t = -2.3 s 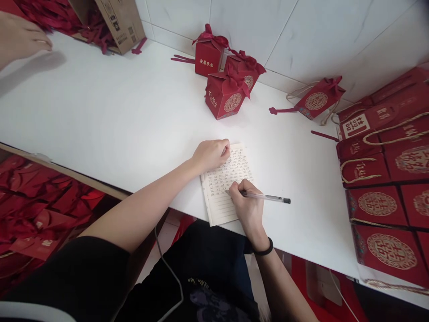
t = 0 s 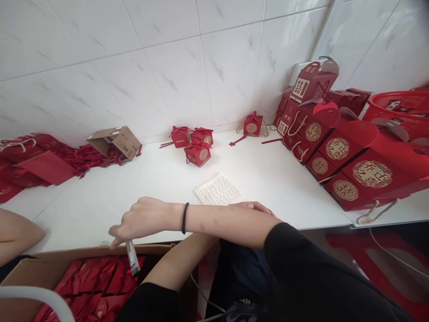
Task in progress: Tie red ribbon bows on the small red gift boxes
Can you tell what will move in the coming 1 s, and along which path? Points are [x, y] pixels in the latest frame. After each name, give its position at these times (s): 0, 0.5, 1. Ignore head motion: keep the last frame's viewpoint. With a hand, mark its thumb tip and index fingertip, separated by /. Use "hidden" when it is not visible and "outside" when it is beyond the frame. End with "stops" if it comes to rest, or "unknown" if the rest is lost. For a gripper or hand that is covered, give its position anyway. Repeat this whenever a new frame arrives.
clear pen with black cap: [131, 252] [161, 222] [224, 211]
left hand: [258, 206]/[269, 216] [237, 194]/[242, 201] [223, 181]/[225, 184]
right hand: [103, 252]/[124, 235] [140, 219]/[154, 207] [218, 187]/[216, 195]

